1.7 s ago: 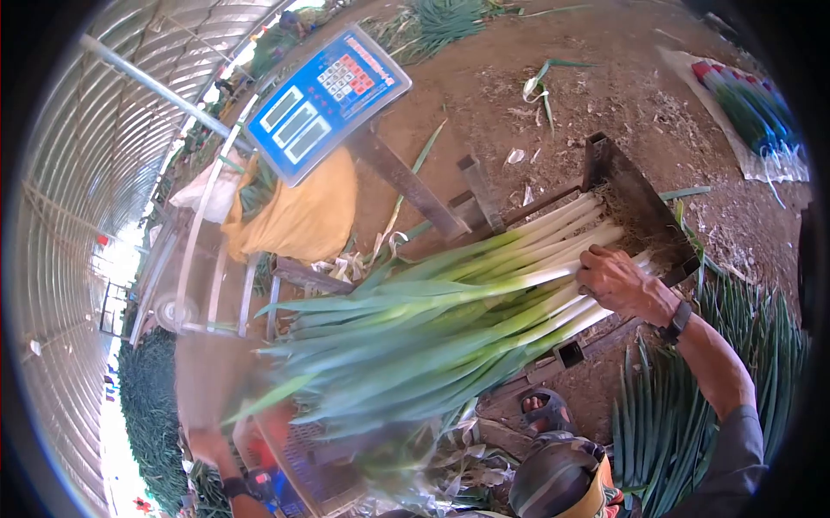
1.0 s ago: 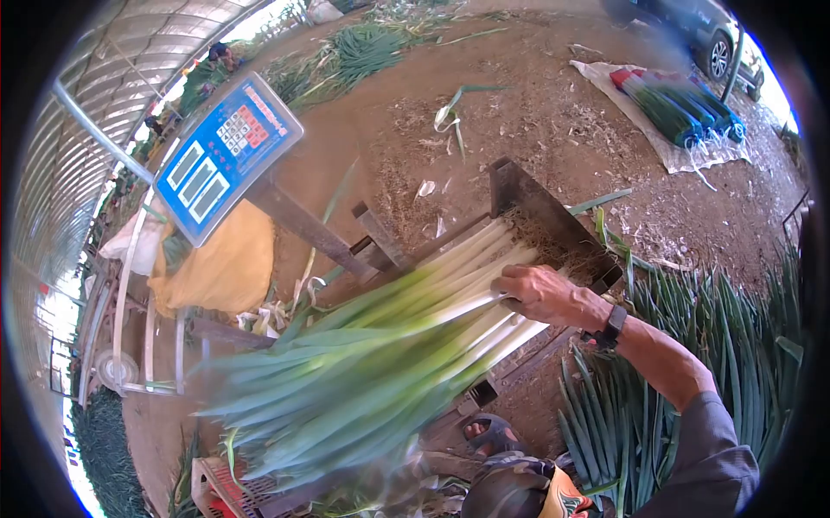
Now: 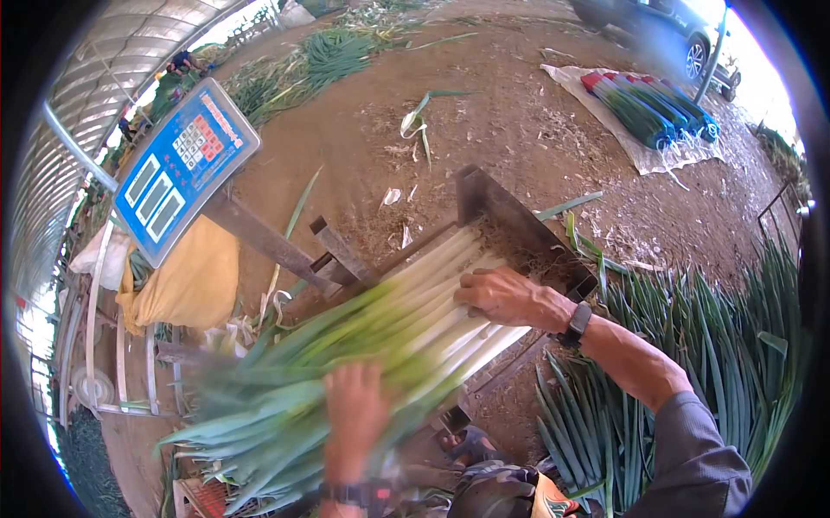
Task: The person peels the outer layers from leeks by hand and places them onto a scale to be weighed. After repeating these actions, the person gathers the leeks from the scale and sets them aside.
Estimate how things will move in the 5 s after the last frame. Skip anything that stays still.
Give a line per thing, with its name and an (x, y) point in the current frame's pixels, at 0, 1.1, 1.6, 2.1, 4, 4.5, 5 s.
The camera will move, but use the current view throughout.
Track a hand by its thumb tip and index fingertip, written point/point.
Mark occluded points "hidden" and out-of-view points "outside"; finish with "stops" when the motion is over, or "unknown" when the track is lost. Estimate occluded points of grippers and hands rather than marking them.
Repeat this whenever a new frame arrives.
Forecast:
left hand: (395, 389)/(378, 359) (403, 382)/(374, 352) (317, 400)/(301, 400) (315, 389)/(298, 376) unknown
right hand: (471, 308)/(471, 302) (454, 324)/(441, 291) stops

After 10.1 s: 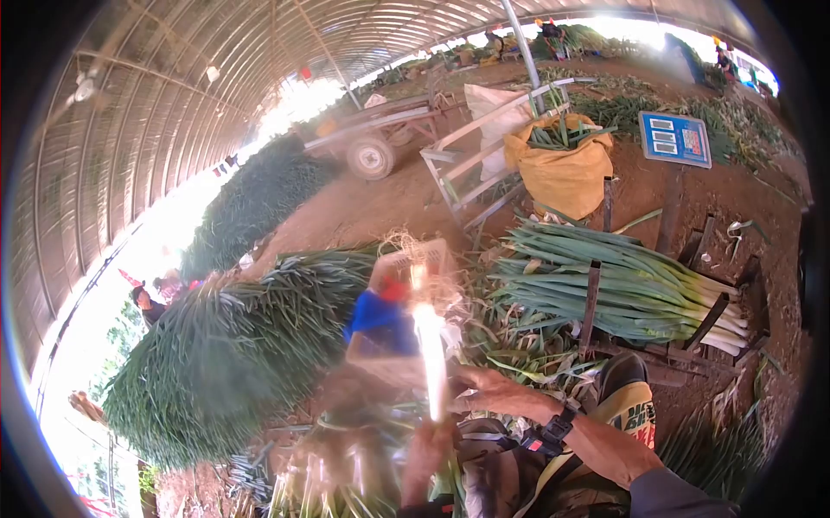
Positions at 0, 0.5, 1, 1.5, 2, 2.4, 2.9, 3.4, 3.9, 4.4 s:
pair of leeks: (438, 401) (429, 408) (440, 407) (438, 455) (436, 444) (446, 446) (434, 444) (427, 444) (425, 448) (444, 459)
left hand: (452, 432)/(448, 417) (432, 431)/(441, 424) (443, 439)/(442, 430) (438, 480)/(444, 477) (431, 468)/(441, 459) (445, 467)/(458, 466) (436, 462)/(446, 457) (426, 458)/(440, 460) (426, 469)/(431, 459) (445, 472)/(450, 468)
right hand: (445, 404)/(441, 381) (452, 396)/(450, 393) (447, 365)/(445, 344) (502, 286)/(506, 292) (461, 405)/(447, 373) (462, 426)/(467, 423) (452, 437)/(449, 432) (483, 397)/(483, 400) (465, 388)/(465, 339) (502, 278)/(494, 281)

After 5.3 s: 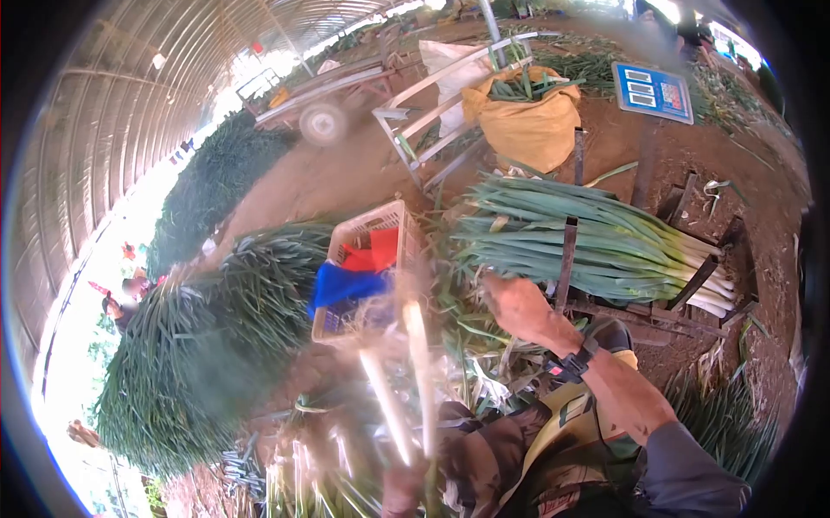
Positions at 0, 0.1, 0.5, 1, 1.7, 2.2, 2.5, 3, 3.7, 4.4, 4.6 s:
pair of leeks: (416, 443) (409, 443) (409, 438) (397, 435) (453, 417) (438, 422) (339, 405) (300, 280) (639, 166) (668, 226) (677, 218)
left hand: (419, 462)/(426, 453) (414, 461)/(419, 453) (412, 456)/(416, 447) (405, 461)/(411, 449) (452, 437)/(446, 415) (448, 447)/(426, 437) (362, 425)/(354, 405) (328, 296)/(311, 285) (622, 169)/(628, 151) (668, 247)/(670, 228) (670, 246)/(671, 229)
right hand: (481, 305)/(485, 299) (464, 343)/(463, 323) (429, 419)/(411, 391) (466, 381)/(450, 356) (431, 333)/(422, 328) (449, 304)/(440, 300) (499, 350)/(488, 328) (667, 304)/(668, 293) (723, 321)/(723, 316) (724, 280)/(725, 274) (713, 243)/(717, 235)

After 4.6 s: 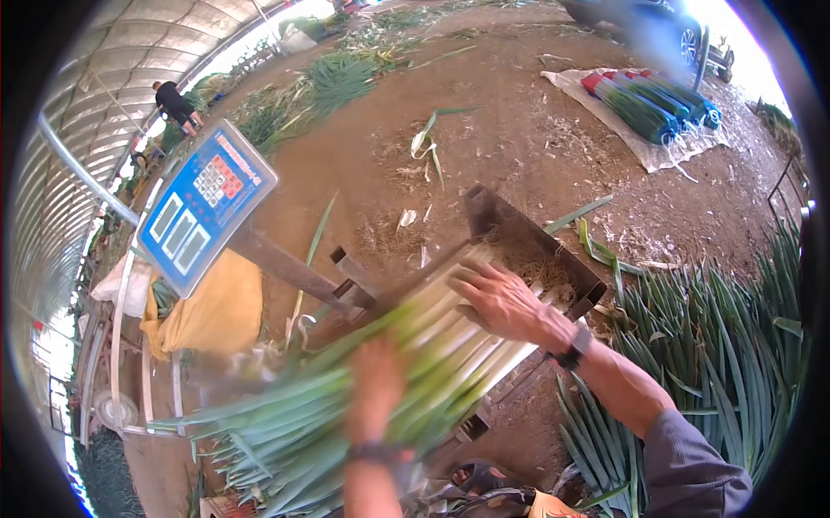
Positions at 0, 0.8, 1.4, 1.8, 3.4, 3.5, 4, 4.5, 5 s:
left hand: (406, 358)/(389, 332) (369, 378)/(350, 378) (354, 395)/(332, 377) (356, 400)/(333, 374) unknown

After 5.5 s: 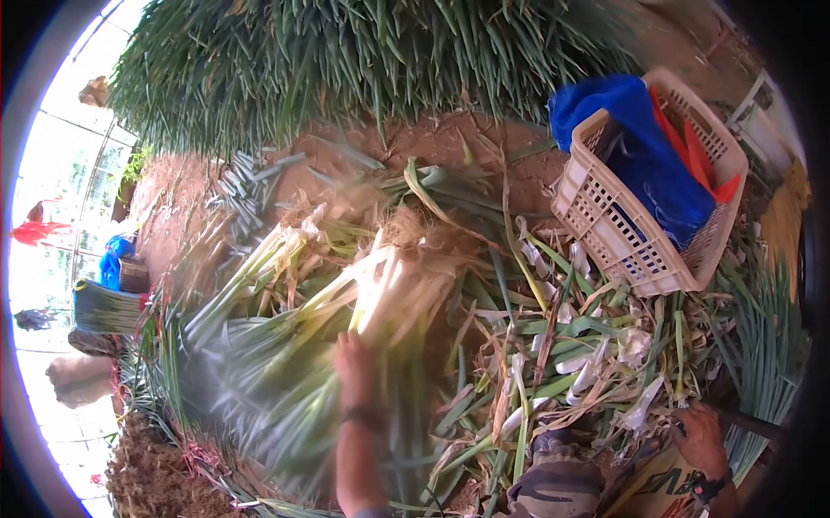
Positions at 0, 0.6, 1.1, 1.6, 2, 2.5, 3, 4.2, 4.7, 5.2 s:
bunch of leeks: (357, 330) (351, 339) (338, 313) (361, 326) (454, 392) hidden hidden hidden hidden hidden
single leek: hidden hidden hidden hidden (457, 382) (688, 453) hidden hidden hidden hidden
left hand: (370, 345)/(357, 335) (356, 346)/(345, 337) (354, 312)/(335, 289) (370, 321)/(355, 315) (441, 373)/(422, 359) (674, 472)/(672, 449) (729, 496)/(739, 475) outside outside/(703, 504) (700, 503)/(711, 486)
right hand: (675, 432)/(679, 418) (677, 431)/(681, 418) (674, 429)/(677, 417) (687, 436)/(693, 423) (709, 479)/(721, 462) unknown

